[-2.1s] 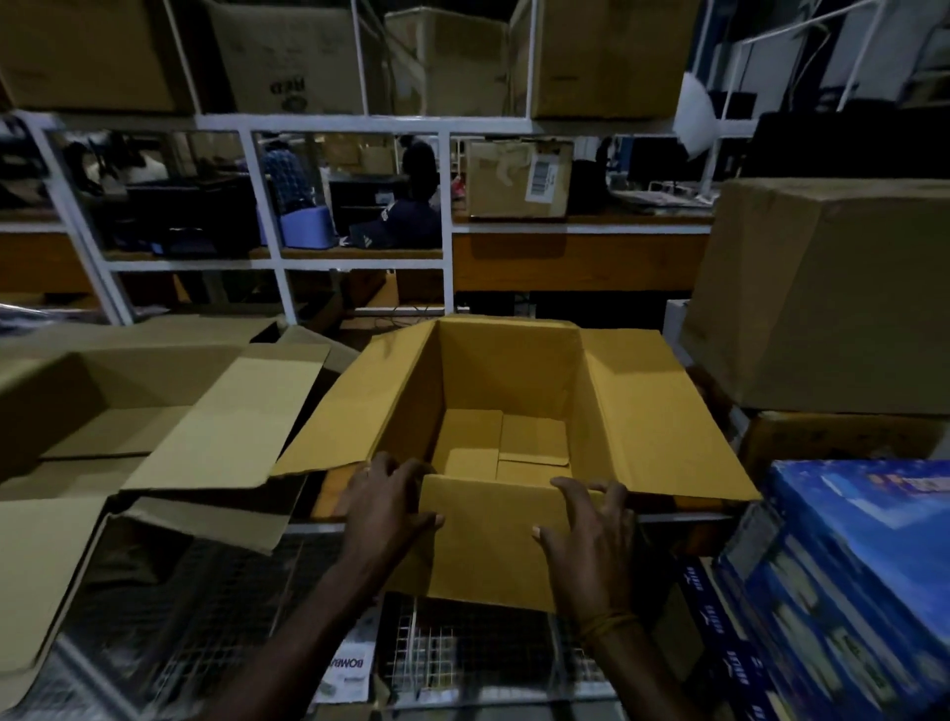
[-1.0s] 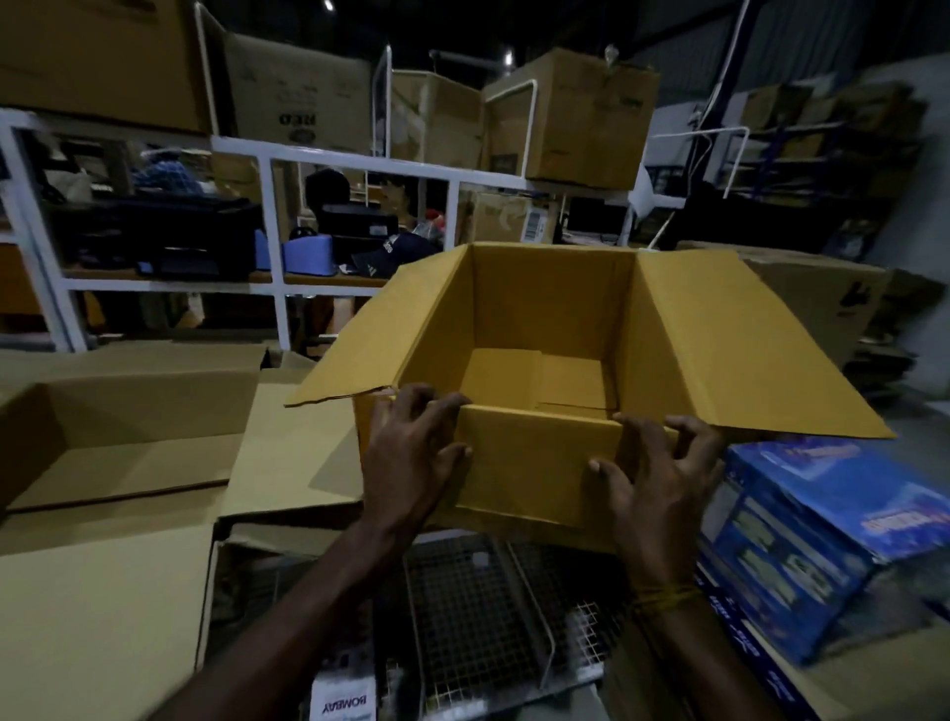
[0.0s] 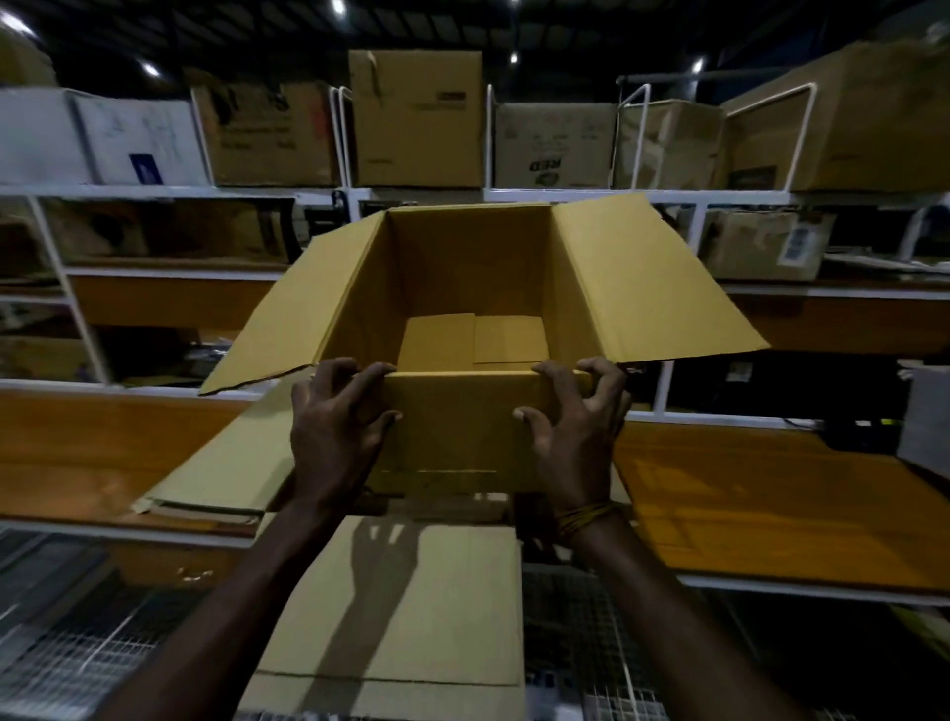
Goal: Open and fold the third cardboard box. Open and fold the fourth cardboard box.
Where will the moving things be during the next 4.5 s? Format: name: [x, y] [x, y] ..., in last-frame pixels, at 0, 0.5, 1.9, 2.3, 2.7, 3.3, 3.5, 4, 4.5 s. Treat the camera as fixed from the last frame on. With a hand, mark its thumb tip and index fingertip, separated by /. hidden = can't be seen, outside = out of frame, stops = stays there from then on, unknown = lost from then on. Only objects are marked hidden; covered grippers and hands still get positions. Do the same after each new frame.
yellow-brown open cardboard box: [468, 339] [399, 376] [391, 434] [391, 431] [402, 424] [505, 411] [505, 411] hidden hidden
left hand: [389, 414]/[379, 367] [322, 444]/[309, 401] [349, 491]/[329, 457] [351, 479]/[326, 442] [449, 470]/[430, 427] [726, 504]/[714, 460] [826, 533]/[818, 480] outside outside
right hand: [518, 413]/[535, 368] [433, 426]/[442, 389] [419, 486]/[453, 445] [419, 475]/[449, 434] [479, 469]/[504, 430] [752, 506]/[766, 463] [857, 525]/[874, 483] outside outside

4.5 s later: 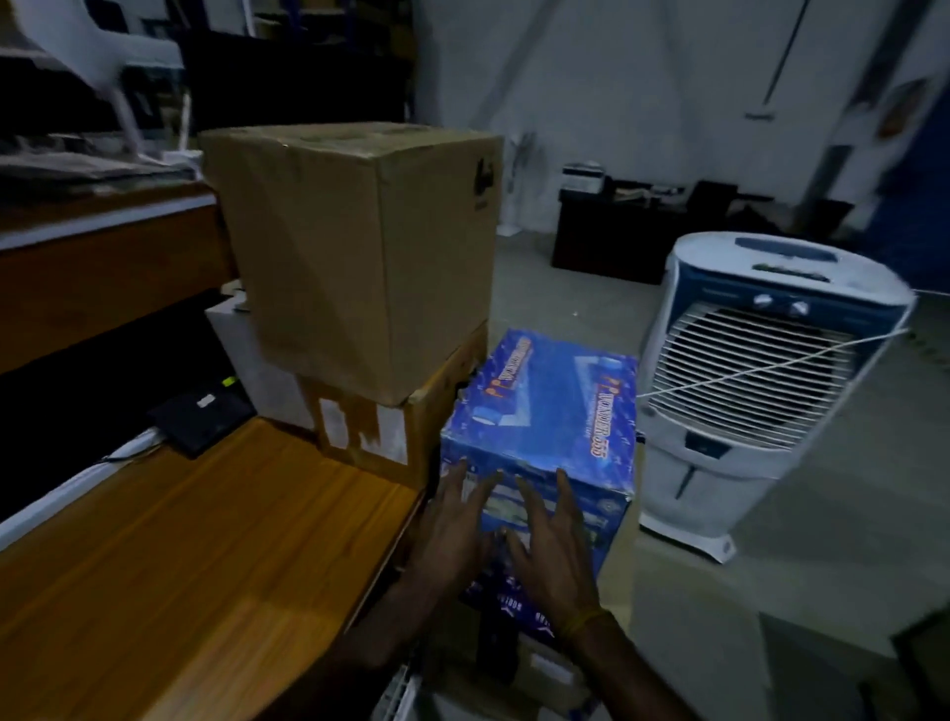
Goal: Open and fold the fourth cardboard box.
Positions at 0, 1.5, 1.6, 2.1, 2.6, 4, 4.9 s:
blue printed Wonder 555 tape carton: [542, 446] [561, 518] [560, 494] [568, 431] [584, 392] [445, 692] [277, 587]
left hand: [500, 526]/[495, 464] [524, 422]/[500, 373] [515, 428]/[495, 371] [511, 500]/[508, 441] [521, 453]/[530, 415] outside outside
right hand: [509, 524]/[523, 471] [665, 458]/[691, 425] [658, 448]/[686, 410] [641, 448]/[672, 408] [646, 493]/[668, 448] [579, 591]/[625, 503] [139, 394]/[160, 346]

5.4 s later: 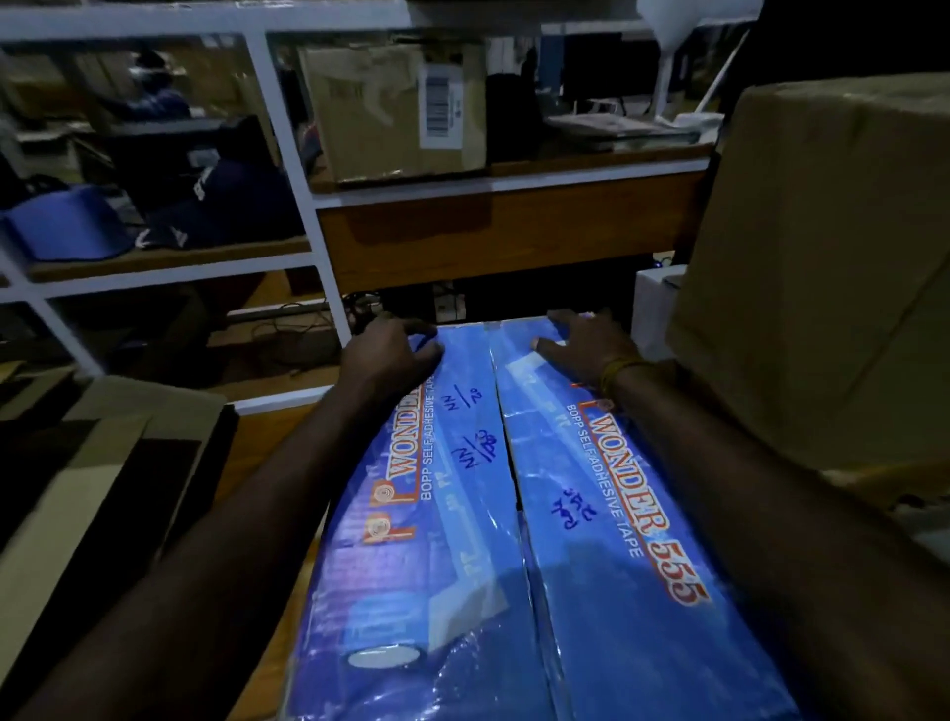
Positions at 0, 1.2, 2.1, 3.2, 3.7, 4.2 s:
blue printed Wonder 555 tape carton: [512, 513] [519, 583] [507, 669] [433, 570] [437, 566] [431, 601]
left hand: [444, 340]/[432, 332] [482, 499]/[483, 462] [580, 518]/[631, 441] [575, 497]/[658, 479] [572, 508]/[598, 456] [381, 677]/[401, 628]
right hand: [532, 342]/[551, 313] [524, 499]/[532, 449] [741, 623]/[731, 555] [608, 603]/[663, 515] [584, 598]/[598, 524] [477, 575]/[472, 557]

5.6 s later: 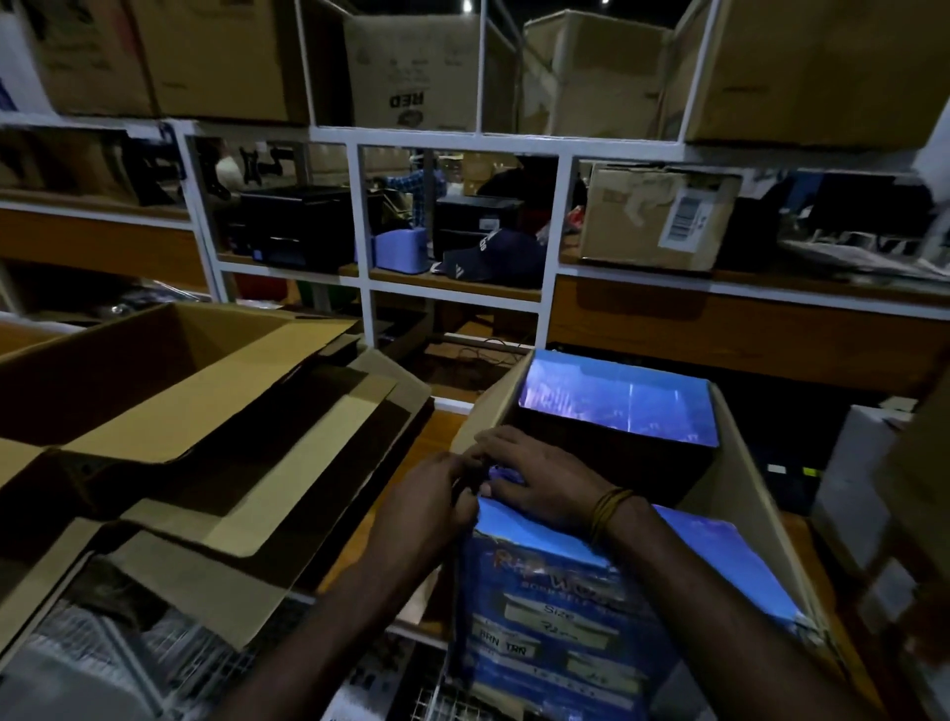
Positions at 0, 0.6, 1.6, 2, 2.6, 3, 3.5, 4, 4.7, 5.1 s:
blue printed Wonder 555 tape carton: [623, 535] [610, 524] [609, 448] [597, 467] [601, 491] [605, 537] [602, 548] [583, 608] [548, 642] [565, 597]
left hand: [472, 481]/[483, 457] [559, 474]/[588, 437] [585, 372]/[606, 325] [567, 399]/[586, 351] [568, 407]/[580, 365] [566, 437]/[562, 399] [573, 493]/[562, 452] [567, 474]/[571, 408] [518, 701]/[577, 617] outside/[565, 614]
right hand: [481, 482]/[466, 454] [617, 480]/[609, 422] [653, 409]/[651, 353] [656, 418]/[657, 363] [651, 431]/[659, 383] [647, 451]/[657, 422] [644, 493]/[661, 464] [699, 510]/[746, 464] outside/[678, 717] outside/[670, 650]

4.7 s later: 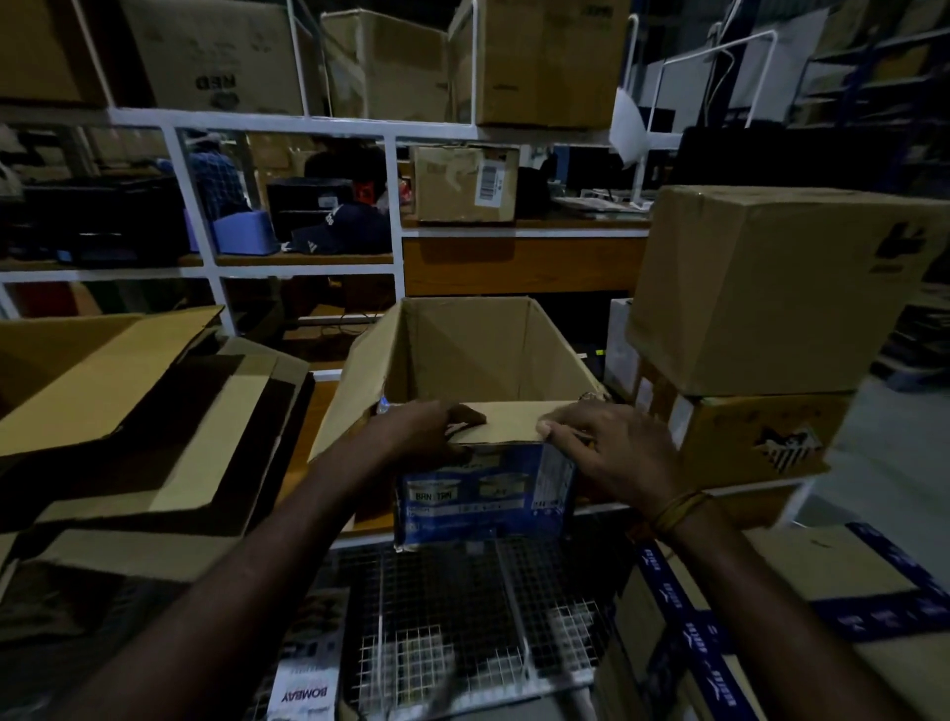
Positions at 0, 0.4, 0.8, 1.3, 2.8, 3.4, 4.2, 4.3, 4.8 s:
blue printed Wonder 555 tape carton: [475, 416] [475, 413] [475, 404] [471, 394] [354, 394] [171, 388] outside outside outside
left hand: [466, 456]/[486, 411] [476, 515]/[478, 424] [470, 459]/[449, 396] [446, 431]/[429, 393] [310, 422]/[294, 392] [100, 459]/[47, 404] outside outside outside
right hand: [549, 422]/[544, 423] [528, 467]/[537, 426] [537, 461]/[554, 401] [517, 442]/[539, 396] [397, 444]/[415, 409] [257, 501]/[272, 448] outside outside outside

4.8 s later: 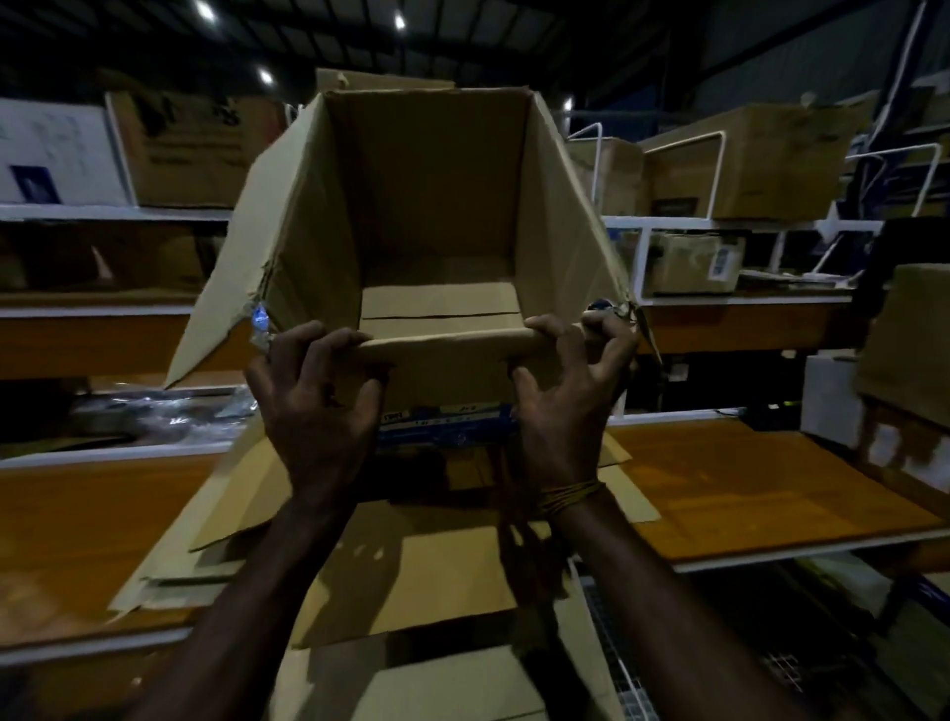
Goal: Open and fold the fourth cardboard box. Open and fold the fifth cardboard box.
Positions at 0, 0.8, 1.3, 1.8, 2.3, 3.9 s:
blue printed Wonder 555 tape carton: [438, 275] [377, 367] [402, 423] [410, 445] [417, 452] hidden
left hand: [365, 376]/[341, 336] [338, 383]/[333, 367] [364, 419]/[366, 420] [370, 445]/[368, 451] [433, 486]/[395, 442] outside
right hand: [512, 369]/[529, 324] [453, 396]/[465, 357] [466, 453]/[481, 417] [474, 478]/[487, 434] [486, 503]/[498, 450] outside

